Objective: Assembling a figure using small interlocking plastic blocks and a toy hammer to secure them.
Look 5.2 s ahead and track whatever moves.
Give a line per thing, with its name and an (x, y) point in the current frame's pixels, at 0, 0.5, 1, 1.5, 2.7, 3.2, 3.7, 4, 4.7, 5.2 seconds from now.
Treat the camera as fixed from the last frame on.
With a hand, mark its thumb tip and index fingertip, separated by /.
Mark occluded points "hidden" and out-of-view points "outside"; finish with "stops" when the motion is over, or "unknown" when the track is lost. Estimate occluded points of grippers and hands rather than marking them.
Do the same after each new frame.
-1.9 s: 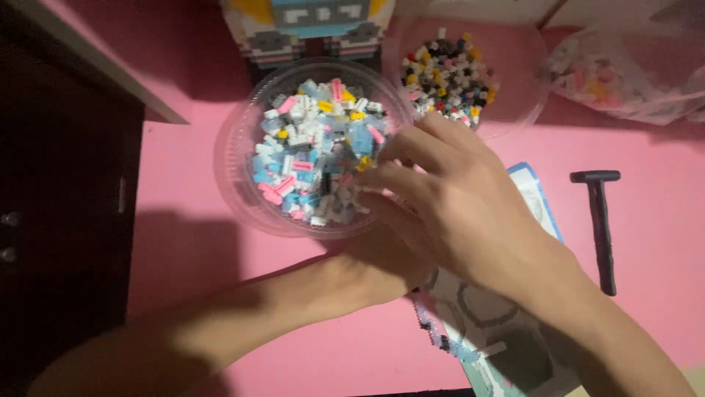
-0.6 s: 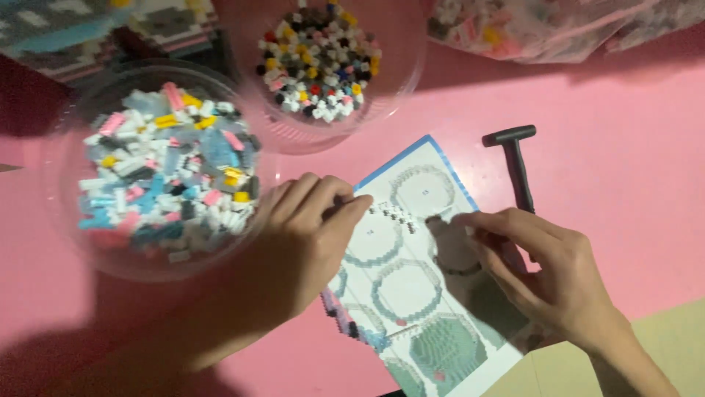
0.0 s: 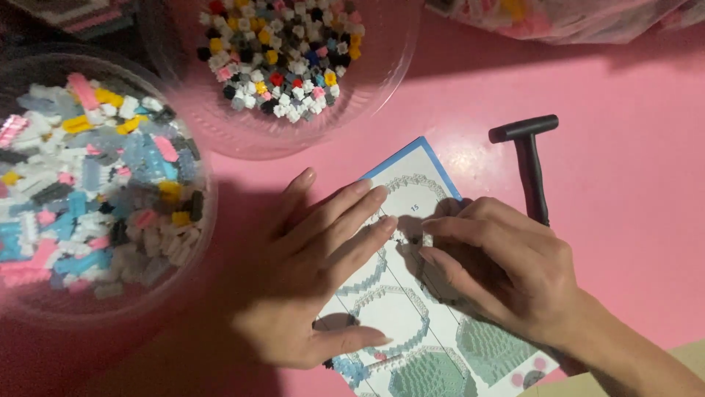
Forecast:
black toy hammer: (531, 169) (531, 169) (531, 169) (531, 169) (531, 169) (531, 169) (531, 169) (531, 169) (531, 169) (601, 251)
ring of assembled small blocks: (363, 303) (361, 293) (361, 293) (357, 289) (350, 284) (351, 286) (352, 293) (351, 299) (345, 304) (349, 308)
long white block: (426, 239) (438, 226) (425, 237) (414, 245) (410, 249) (409, 249) (411, 252) (412, 250) stops
left hand: (388, 344)/(390, 227) (392, 322)/(388, 218) (391, 323)/(388, 221) (389, 317)/(383, 218) (381, 313)/(381, 216) (384, 313)/(380, 218) (386, 320)/(379, 219) (390, 328)/(387, 217) (381, 328)/(387, 216) (385, 331)/(392, 213)
right hand: (427, 259)/(427, 226) (433, 237)/(443, 218) (425, 264)/(438, 223) (415, 265)/(417, 232) (413, 266)/(412, 238) (412, 266)/(411, 237) (417, 261)/(415, 241) (416, 255)/(412, 240) (530, 219)/(553, 198) (617, 323)/(617, 310)

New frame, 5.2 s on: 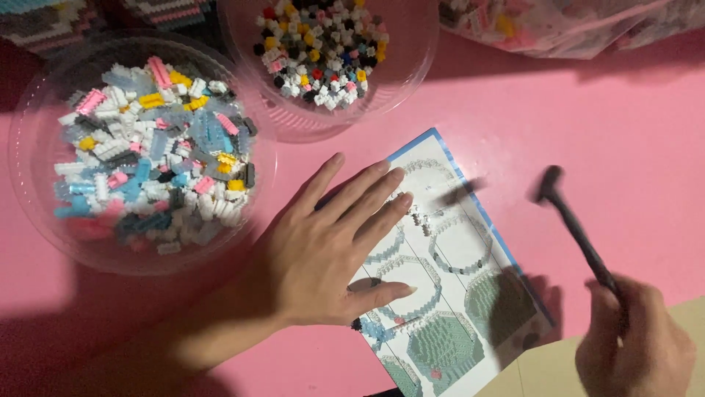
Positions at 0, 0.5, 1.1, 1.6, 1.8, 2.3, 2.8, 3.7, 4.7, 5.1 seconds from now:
black toy hammer: (578, 237) (506, 261) (451, 244) (565, 200) (566, 199) (560, 203) (559, 191) (555, 159) stops
ring of assembled small blocks: (377, 273) (379, 273) (376, 279) (377, 272) (399, 267) (426, 266) (403, 271) (387, 270) (409, 262) (418, 251)
long white block: (427, 225) (427, 225) (426, 225) (426, 225) (431, 216) (441, 216) hidden hidden hidden hidden
left hand: (410, 291)/(412, 192) (412, 291)/(413, 193) (412, 304)/(408, 190) (363, 217)/(352, 215) (371, 218)/(341, 248) (417, 266)/(406, 226) (414, 311)/(406, 216) (403, 310)/(399, 213) (400, 298)/(401, 203) (410, 283)/(404, 199)
right hand: (596, 295)/(594, 285) (543, 321)/(523, 318) (509, 299)/(496, 302) (595, 254)/(589, 255) (585, 247)/(587, 252) (580, 240)/(596, 237) (375, 63)/(380, 57) (362, 43)/(360, 54) (444, 227)/(442, 206) (451, 226)/(446, 210)

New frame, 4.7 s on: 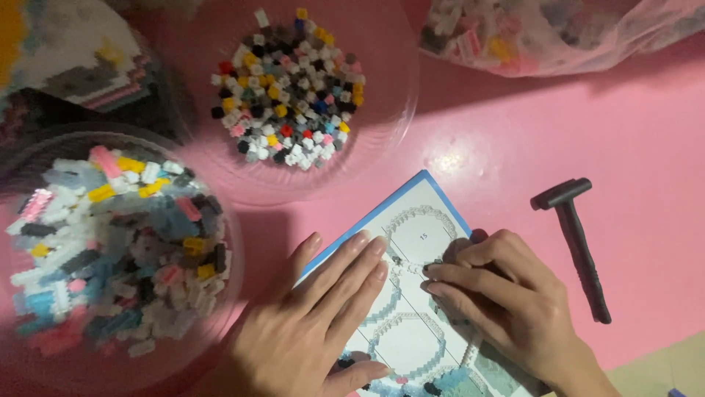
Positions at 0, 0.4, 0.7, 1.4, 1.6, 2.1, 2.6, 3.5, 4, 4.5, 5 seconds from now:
tiny white block: (426, 277) (436, 277) (429, 273) (418, 270) (418, 271) (414, 270) (422, 279) (419, 279) (415, 276) stops
left hand: (392, 368)/(386, 265) (397, 367)/(387, 263) (396, 362)/(388, 263) (395, 353)/(385, 266) (398, 356)/(384, 266) (395, 355)/(384, 266) (397, 363)/(379, 273) (406, 349)/(379, 276) (400, 348)/(378, 275) (399, 345)/(377, 277) (406, 352)/(377, 275)
right hand: (434, 294)/(430, 269) (442, 291)/(436, 271) (434, 288)/(433, 269) (426, 285)/(424, 268) (425, 285)/(423, 268) (425, 287)/(424, 269) (420, 301)/(426, 270) (425, 291)/(425, 277) (421, 290)/(423, 273) (412, 284)/(423, 274) (413, 293)/(422, 272)

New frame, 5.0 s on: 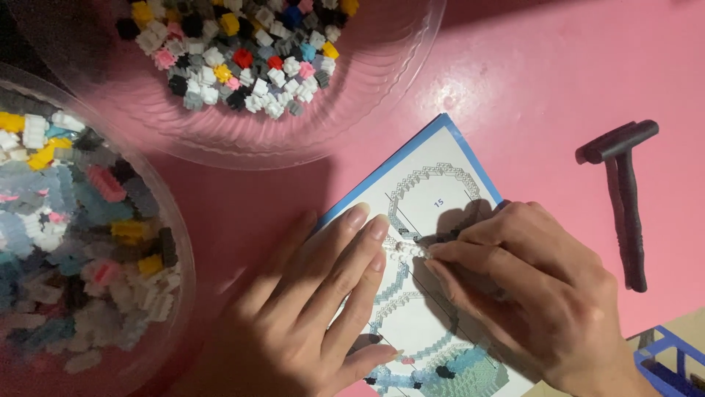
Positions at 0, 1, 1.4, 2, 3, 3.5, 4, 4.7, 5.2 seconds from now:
black toy hammer: (625, 196) (608, 256) (494, 274) (467, 264) (640, 188) stops
ring of assembled small blocks: (410, 314) (415, 331) (409, 335) (411, 335) (416, 330) (395, 349) (386, 340) (388, 354) (375, 373)
left hand: (416, 345)/(379, 253) (400, 352)/(378, 255) (402, 352)/(378, 259) (401, 352)/(380, 255) (397, 346)/(407, 254) (390, 357)/(384, 268) (389, 352)/(370, 287) (392, 357)/(350, 318) (386, 380)/(378, 276)
right hand: (425, 274)/(437, 249) (638, 316)/(631, 297) (542, 339)/(530, 319) (544, 337)/(532, 310) (651, 227)/(671, 206) outside outside outside outside

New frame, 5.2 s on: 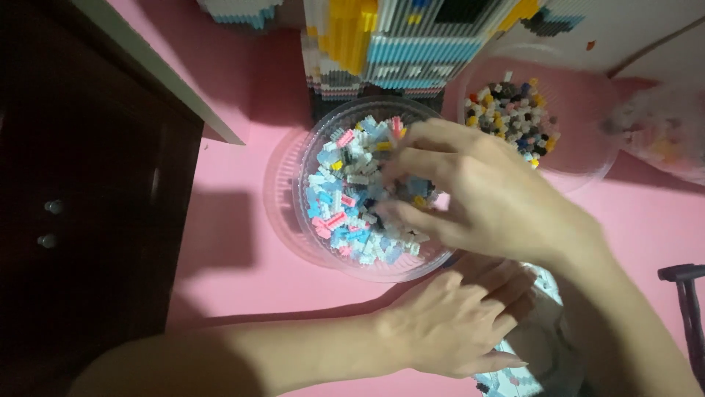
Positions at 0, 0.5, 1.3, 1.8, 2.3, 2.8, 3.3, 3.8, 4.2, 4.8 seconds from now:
black toy hammer: (690, 316) (690, 316) (690, 316) (690, 316) (690, 316) (690, 316) (690, 316) (690, 316) (690, 316) (690, 341)
ring of assembled small blocks: (512, 358) (511, 362) (555, 331) (553, 333) (558, 330) (558, 324) (555, 322) (556, 319) (556, 324) (564, 335)
short white block: hidden (426, 164) (596, 316) (592, 297) (589, 286) (578, 286) (575, 284) (580, 281) (578, 286) (581, 293)
left hand: (523, 363)/(529, 293) (517, 363)/(490, 323) (534, 337)/(564, 281) (530, 349)/(557, 282) (539, 345)/(558, 282) (547, 340)/(556, 282) (548, 346)/(557, 282) (559, 341)/(575, 280) (554, 340)/(577, 281) (559, 358)/(559, 284)
right hand: (383, 212)/(387, 185) (438, 172)/(437, 166) (604, 332)/(604, 315) (593, 312)/(597, 296) (584, 303)/(594, 287) (585, 301)/(581, 288) (584, 298)/(581, 288) (587, 296)/(585, 283) (586, 305)/(592, 286) outside

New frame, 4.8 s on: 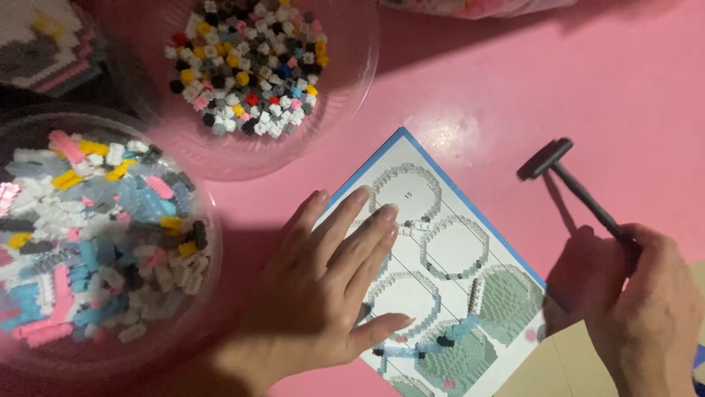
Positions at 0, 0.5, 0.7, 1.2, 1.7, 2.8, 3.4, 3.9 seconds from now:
black toy hammer: (579, 193) (459, 245) (464, 253) (489, 256) (570, 169) (465, 244) stops
ring of assembled small blocks: (410, 289) (406, 293) (406, 293) (406, 290) (407, 290) (364, 342) (362, 342) (367, 336)
left hand: (410, 319)/(393, 228) (410, 311)/(391, 231) (410, 307)/(390, 230) (409, 315)/(385, 236) (407, 314)/(410, 226) (376, 340)/(374, 242) (376, 345)/(376, 244) (376, 346)/(379, 242)
right hand: (614, 246)/(626, 231) (518, 305)/(511, 295) (541, 324)/(515, 302) (550, 298)/(525, 295) (602, 211)/(604, 200) (120, 274)/(118, 261) (121, 259)/(139, 238) (115, 270)/(100, 258)

